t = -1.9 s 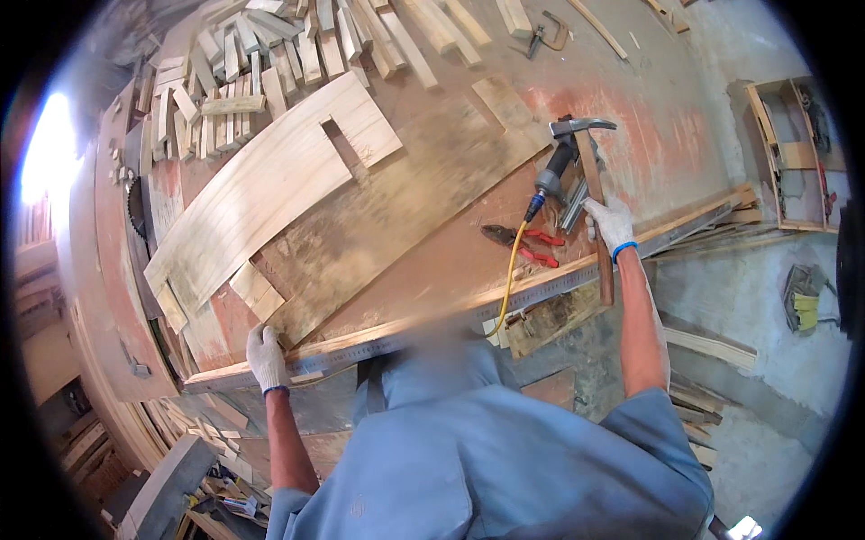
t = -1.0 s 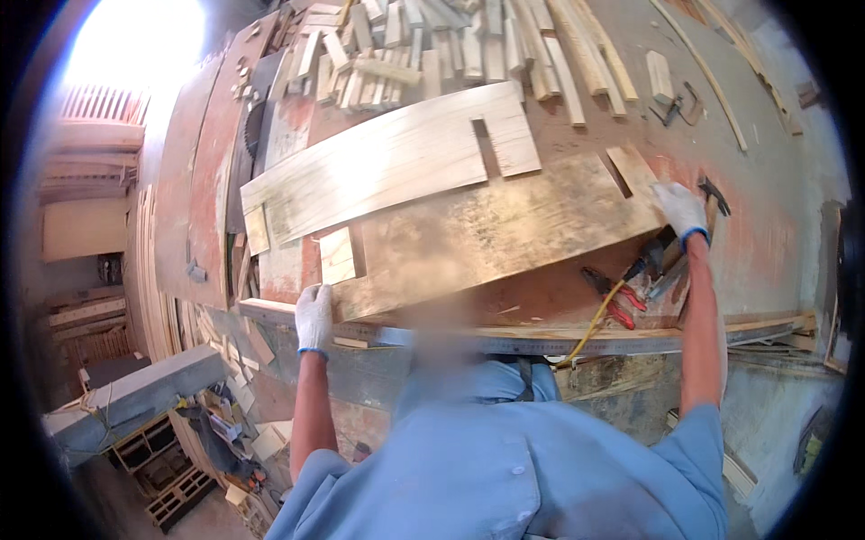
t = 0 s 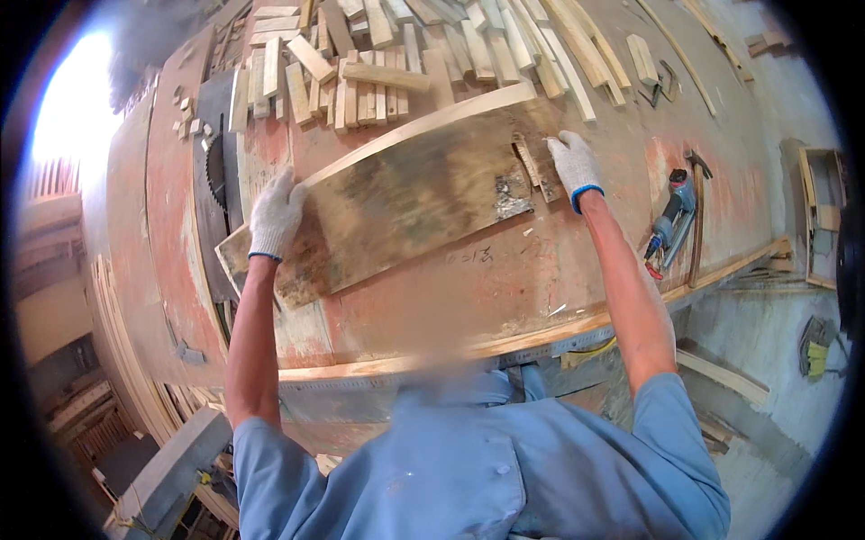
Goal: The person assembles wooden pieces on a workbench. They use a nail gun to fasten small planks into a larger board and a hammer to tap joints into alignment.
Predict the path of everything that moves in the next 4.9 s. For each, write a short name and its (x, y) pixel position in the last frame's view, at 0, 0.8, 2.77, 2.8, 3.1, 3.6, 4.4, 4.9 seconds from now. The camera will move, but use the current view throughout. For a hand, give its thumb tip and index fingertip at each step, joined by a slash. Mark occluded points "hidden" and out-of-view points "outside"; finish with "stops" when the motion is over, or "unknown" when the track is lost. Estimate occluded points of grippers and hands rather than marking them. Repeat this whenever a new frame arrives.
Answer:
dark stained notched plywood board: (412, 200) (411, 203) (444, 196) (444, 196) (431, 190) (431, 190) (446, 193) (454, 221)
pale notched plywood board: (406, 132) (410, 130) (346, 289) (345, 290) (407, 145) stops
long thin wooden strip: hidden hidden (539, 10) (551, 14) (560, 63) (439, 282) (457, 256) hidden
left hand: (299, 187)/(289, 172) (300, 242)/(296, 245) (423, 250)/(434, 273) (422, 249)/(432, 272) (449, 244)/(452, 253) (454, 278)/(467, 273) (275, 278)/(264, 273) (283, 322)/(272, 313)
right hand: (549, 139)/(562, 134) (590, 126)/(577, 118) (595, 84)/(592, 95) (604, 79)/(593, 91) (618, 170)/(594, 171) (600, 259)/(590, 237) (591, 186)/(595, 168) (604, 217)/(604, 205)

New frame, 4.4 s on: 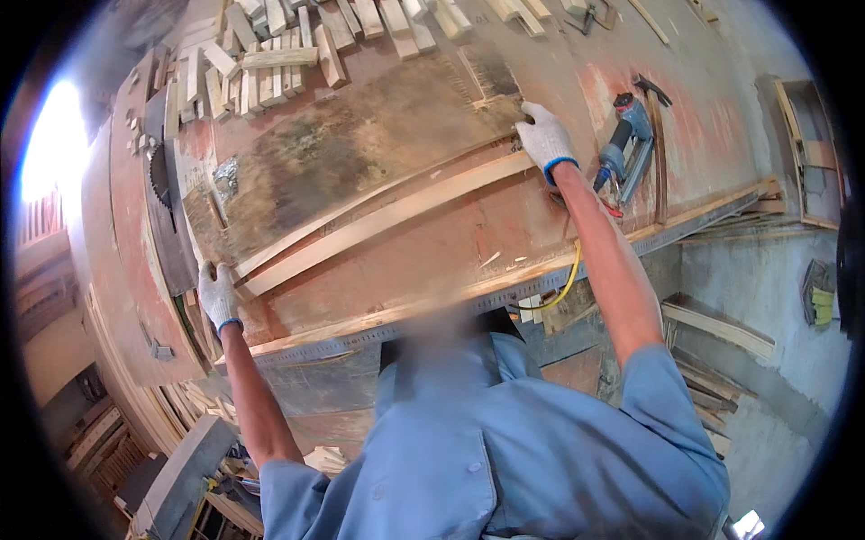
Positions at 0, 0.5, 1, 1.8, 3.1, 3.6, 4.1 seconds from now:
dark stained notched plywood board: (358, 155) (368, 180) (362, 183) (344, 191) (384, 170) (379, 178) (373, 183)
blue pneumatic nail gun: (627, 142) (627, 142) (627, 142) (627, 142) (624, 129) (664, 143) (578, 172)
left hand: (218, 265)/(211, 263) (229, 306)/(221, 299) (225, 309)/(216, 297) (227, 310)/(212, 290) (453, 201)/(465, 162) stops
right hand: (519, 124)/(524, 106) (540, 155)/(542, 143) (542, 162)/(540, 147) (543, 162)/(544, 142) (608, 142)/(628, 144) (667, 168)/(662, 164) (587, 196)/(590, 195)

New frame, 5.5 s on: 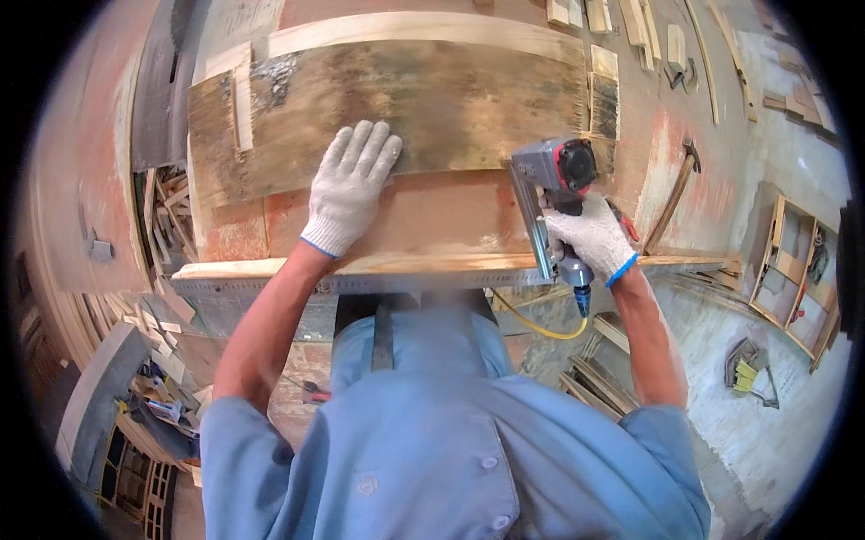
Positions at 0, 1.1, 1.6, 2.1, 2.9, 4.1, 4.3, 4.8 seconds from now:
dark stained notched plywood board: (406, 108) (402, 98) (396, 96) (356, 106) (262, 145) (406, 105) (409, 93) (468, 105)
blue pneumatic nail gun: (557, 189) (581, 205) (486, 191) (362, 184) (217, 203) (660, 197) (656, 197) (656, 214)
left hand: (379, 174)/(394, 136) (211, 196)/(184, 179) (219, 199)/(203, 169) (236, 198)/(216, 166) (180, 225)/(160, 209) (193, 204)/(202, 205) (190, 176)/(176, 169) (424, 41)/(406, 34)
right hand: (546, 218)/(549, 221) (572, 222)/(568, 228) (494, 221)/(504, 227) (386, 223)/(398, 224) (249, 237)/(259, 231) (648, 208)/(661, 206) (642, 196)/(652, 194) (598, 134)/(593, 138)

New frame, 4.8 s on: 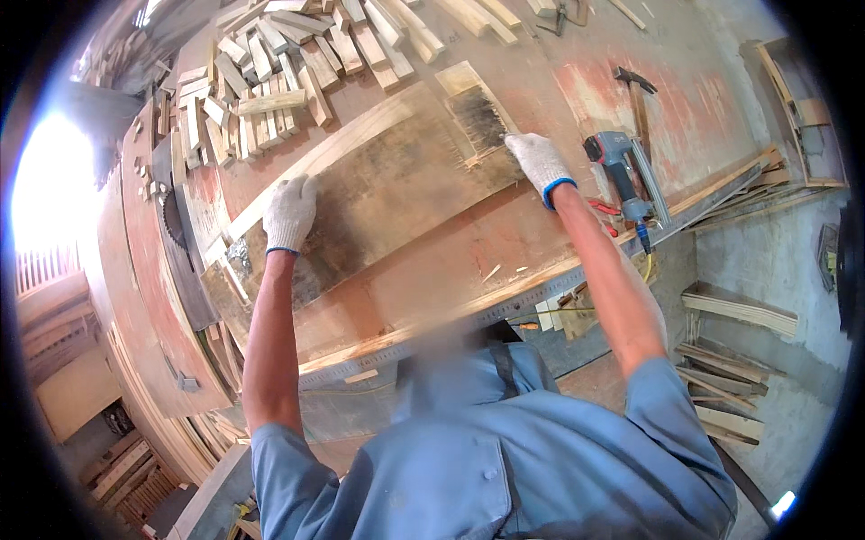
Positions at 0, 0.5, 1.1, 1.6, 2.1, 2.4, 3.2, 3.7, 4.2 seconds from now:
dark stained notched plywood board: (372, 202) (383, 230) (415, 310) (427, 307) (413, 323) (427, 326) (426, 319) (426, 315) (448, 303)
long thin wooden strip: hidden hidden (406, 284) (416, 278) (404, 291) (411, 292) (416, 291) (423, 280) (446, 272)
short wooden block: hidden hidden hidden hidden (345, 52) (345, 52) (355, 49) (380, 138) (405, 157)
left hand: (310, 182)/(305, 179) (309, 231)/(298, 233) (359, 363)/(374, 338) (365, 366)/(374, 340) (325, 147)/(319, 134) (327, 83)/(315, 76) (361, 69)/(357, 55) (378, 152)/(371, 123) (389, 117)/(379, 126)
right hand: (506, 143)/(513, 147) (561, 148)/(548, 156) (577, 219)/(550, 234) (607, 245)/(583, 244) (605, 248)/(592, 247) (612, 256)/(596, 255) (617, 254)/(592, 255) (606, 252)/(585, 250) (596, 245)/(567, 245)

